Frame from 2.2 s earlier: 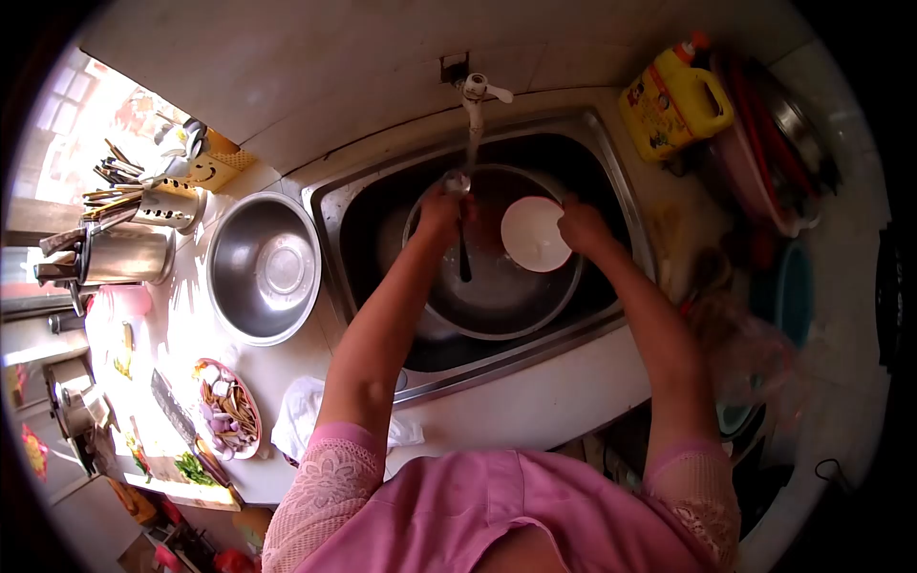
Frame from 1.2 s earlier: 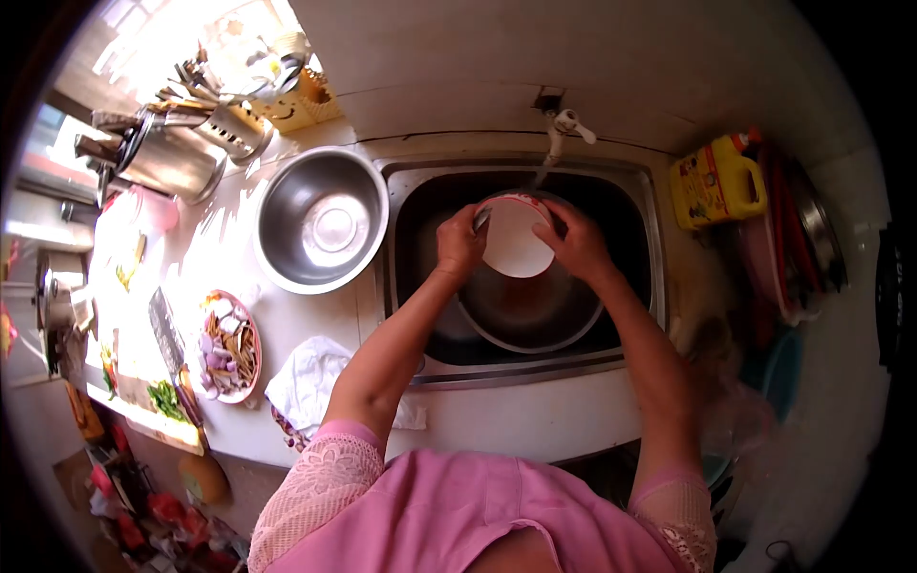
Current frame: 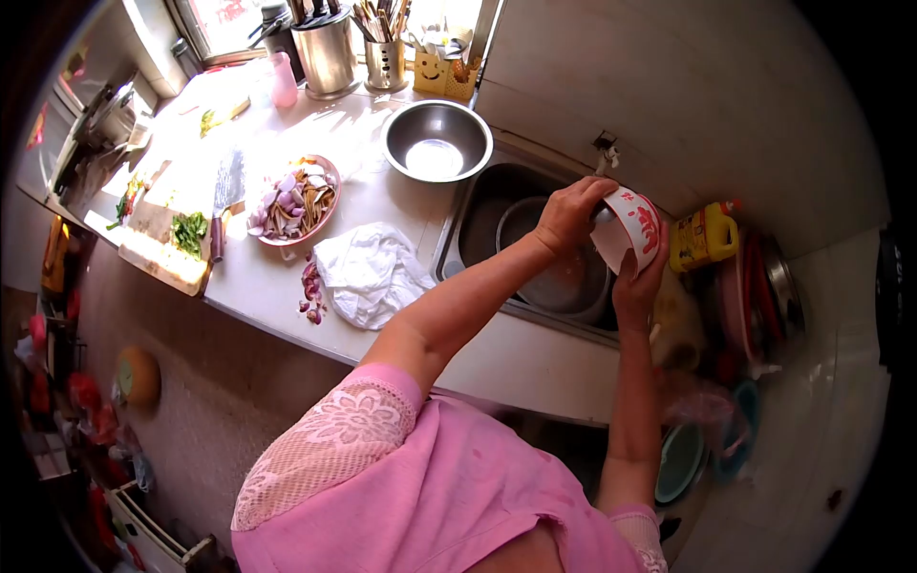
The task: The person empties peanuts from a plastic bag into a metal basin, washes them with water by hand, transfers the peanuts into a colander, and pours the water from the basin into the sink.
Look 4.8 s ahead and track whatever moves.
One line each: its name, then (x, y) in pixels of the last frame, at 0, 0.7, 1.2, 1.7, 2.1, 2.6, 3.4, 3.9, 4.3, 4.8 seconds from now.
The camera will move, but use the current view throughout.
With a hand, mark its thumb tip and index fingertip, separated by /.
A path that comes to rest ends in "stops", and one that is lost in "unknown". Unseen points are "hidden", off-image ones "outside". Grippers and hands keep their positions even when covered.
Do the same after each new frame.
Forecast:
white bowl with red pattern: (629, 231) (605, 289) (513, 194) (147, 264) (94, 269) (85, 229) (87, 193) stops
metal spoon: (599, 215) (374, 317) (163, 471) (228, 541) (156, 485) (117, 439) (61, 299) (76, 280) (92, 358) (121, 393)
left hand: (599, 211)/(613, 186) (362, 267)/(372, 273) (158, 455)/(158, 449) (215, 542)/(217, 546) (155, 505)/(158, 503) (120, 452)/(125, 457) (53, 306)/(55, 305) (75, 272)/(78, 272) (91, 348)/(95, 349) (120, 382)/(124, 382)
right hand: (628, 247)/(663, 222) (595, 308)/(588, 292) (485, 220)/(465, 199) (138, 296)/(139, 291) (85, 278)/(92, 286) (81, 235)/(87, 239) (78, 202)/(86, 202) (75, 283)/(80, 284) (87, 365)/(93, 367) (118, 406)/(125, 410)

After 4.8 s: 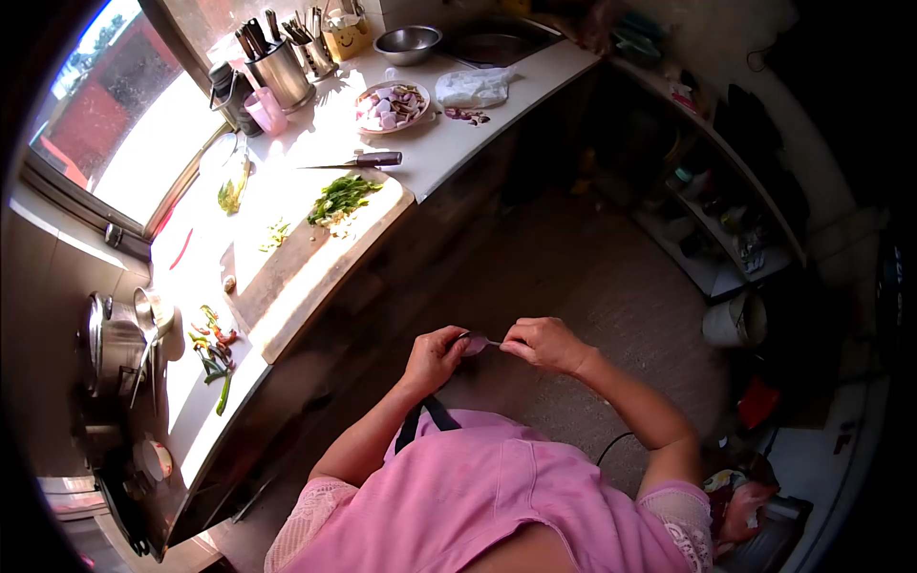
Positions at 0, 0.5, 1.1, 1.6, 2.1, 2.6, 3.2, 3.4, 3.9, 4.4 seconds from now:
metal spoon: (484, 342) (470, 115) (371, 11) outside hidden hidden hidden hidden hidden hidden
white cloth: (471, 89) (471, 89) (471, 89) (471, 89) (471, 89) (471, 89) (448, 103) (456, 121) (484, 97) (522, 131)
pile of purple onion peels: (466, 116) (466, 116) (466, 116) (466, 116) (466, 116) (466, 116) (466, 116) (480, 131) (494, 166) (502, 195)
left hand: (467, 341)/(468, 336) (452, 122)/(455, 123) (351, 14)/(348, 12) outside (341, 8)/(337, 13) (435, 30)/(433, 28) (486, 154)/(499, 151) (484, 148)/(497, 145) (479, 159)/(490, 151) (496, 174)/(508, 174)
right hand: (506, 347)/(512, 344) (692, 280)/(692, 287) (629, 140)/(629, 144) (638, 160)/(641, 163) (617, 137)/(620, 141) (492, 65)/(480, 49) (451, 96)/(438, 99) (466, 115)/(455, 120) (488, 93)/(476, 90) (540, 119)/(527, 119)

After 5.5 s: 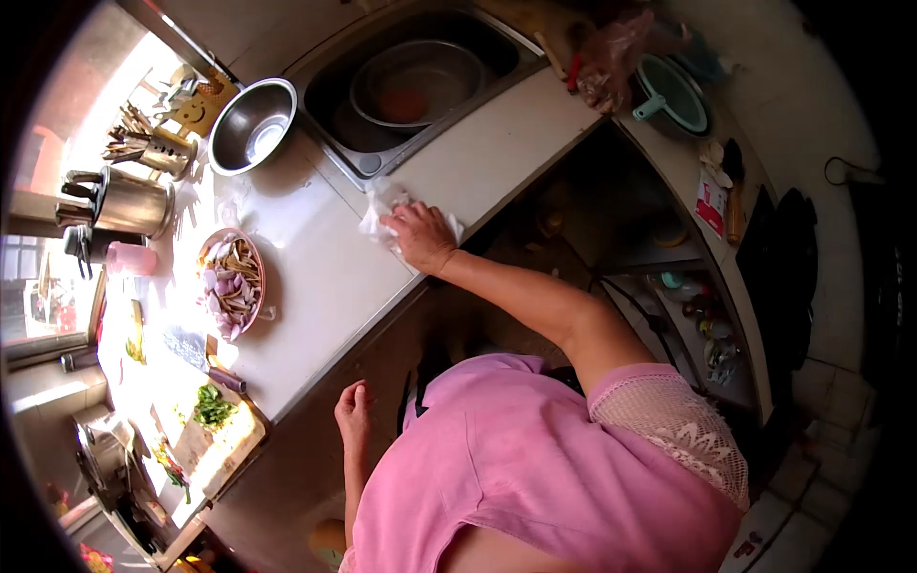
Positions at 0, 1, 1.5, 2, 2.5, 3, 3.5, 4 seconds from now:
white cloth: (401, 222) (352, 264) (291, 210) (315, 185) stops
left hand: (359, 386)/(365, 382) (338, 267)/(340, 246) (291, 219)/(282, 214) (326, 167)/(311, 167) stops
right hand: (397, 239)/(388, 222) (346, 268)/(336, 273) (497, 155)/(487, 165) (441, 71)/(443, 74) (413, 125)/(402, 124) (406, 14)/(405, 23) (416, 38)/(419, 55) (533, 11)/(535, 10)

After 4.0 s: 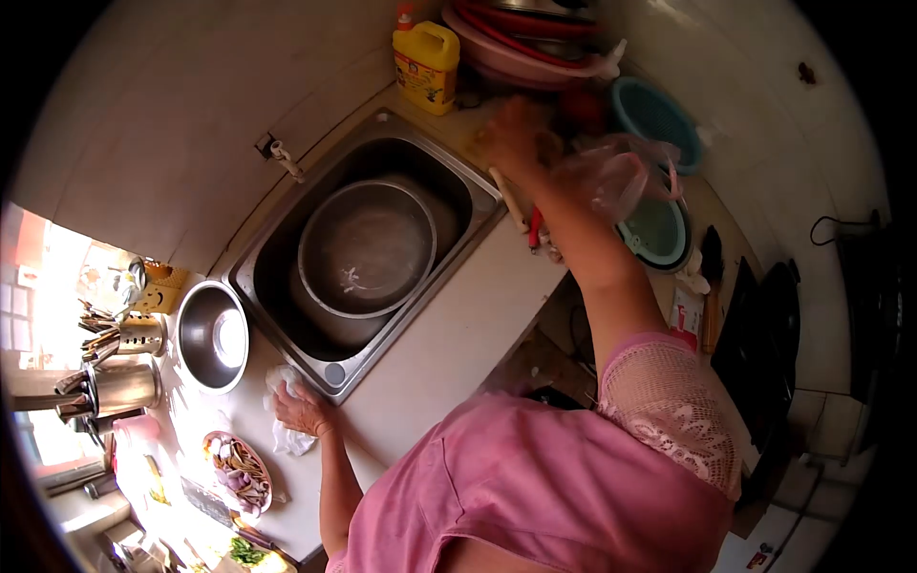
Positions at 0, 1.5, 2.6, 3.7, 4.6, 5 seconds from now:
pink plastic bag: (613, 179) (407, 211) (307, 236) (304, 195) (304, 191) (298, 196)
batch of peanuts in shells: hidden (403, 233) (352, 246) (371, 250) stops
left hand: (296, 385)/(280, 383) (344, 306)/(336, 302) (234, 166)/(236, 162) (323, 261)/(291, 254) (244, 215)/(243, 202) (193, 215)/(196, 199)
right hand: (483, 147)/(486, 143) (401, 157)/(410, 165) (266, 150)/(261, 149) (254, 123)/(258, 133) (325, 69)/(321, 63) (344, 54)/(343, 60)

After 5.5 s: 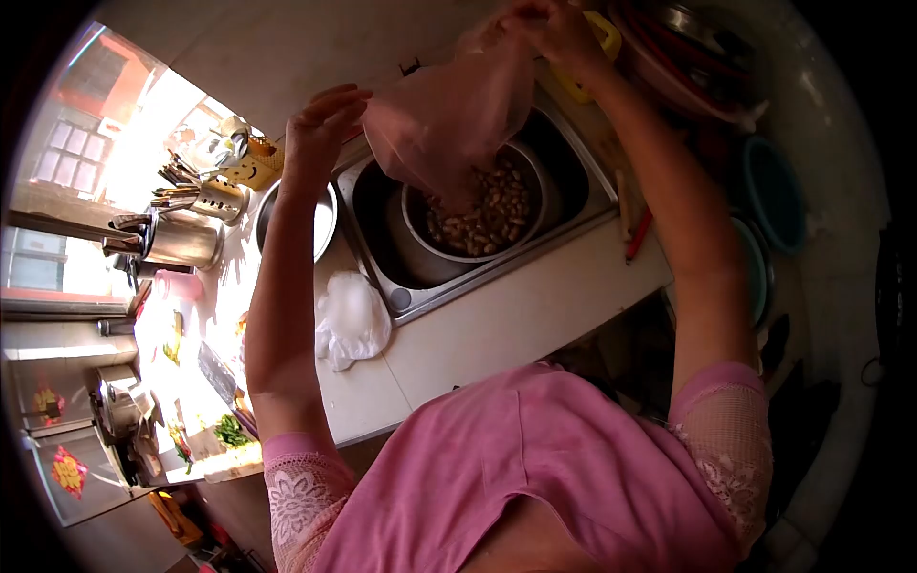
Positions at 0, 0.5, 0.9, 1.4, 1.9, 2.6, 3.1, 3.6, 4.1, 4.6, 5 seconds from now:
pink plastic bag: (447, 115) (429, 123) (437, 114) (699, 117) (687, 194) (613, 173) (613, 173) (614, 173) (570, 283) (535, 360) (531, 364)
left hand: (348, 98)/(355, 86) (322, 96)/(327, 84) (308, 50)/(316, 32) (349, 214)/(354, 199) (400, 310)/(402, 299) (405, 299)/(405, 290) (416, 283)/(417, 275) (414, 303)/(415, 292) (525, 331)/(536, 312) (529, 353)/(530, 329) (522, 374)/(533, 359)
right hand: (502, 30)/(499, 25) (504, 38)/(511, 39) outside/(468, 9) (778, 102)/(779, 96) (705, 261)/(702, 247) (619, 91)/(617, 86) (633, 108)/(639, 110) (631, 181)/(636, 170) (549, 400)/(541, 386) (557, 382)/(552, 376) (556, 368)/(553, 354)

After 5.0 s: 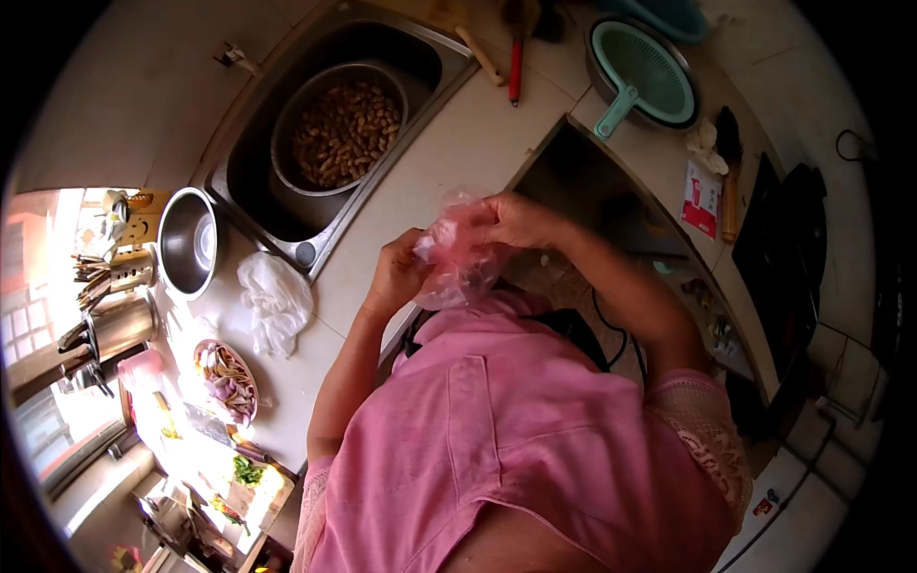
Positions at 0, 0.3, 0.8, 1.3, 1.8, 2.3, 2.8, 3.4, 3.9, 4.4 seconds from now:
pink plastic bag: (461, 251) (478, 232) (565, 245) hidden hidden hidden hidden hidden hidden hidden
left hand: (440, 260)/(442, 238) (455, 249)/(458, 239) (352, 245)/(346, 227) (324, 283)/(319, 265) (320, 229)/(317, 216) (287, 147)/(290, 164) (307, 134)/(284, 122) (347, 163)/(334, 141) (320, 140)/(307, 120) (302, 131)/(288, 118)
right hand: (472, 235)/(462, 221) (479, 232)/(477, 195) (571, 237)/(570, 234) (458, 223)/(458, 208) (475, 211)/(472, 199) (338, 100)/(350, 76) (331, 113)/(324, 99) (364, 146)/(337, 129) (337, 114)/(320, 103) (335, 106)/(328, 92)

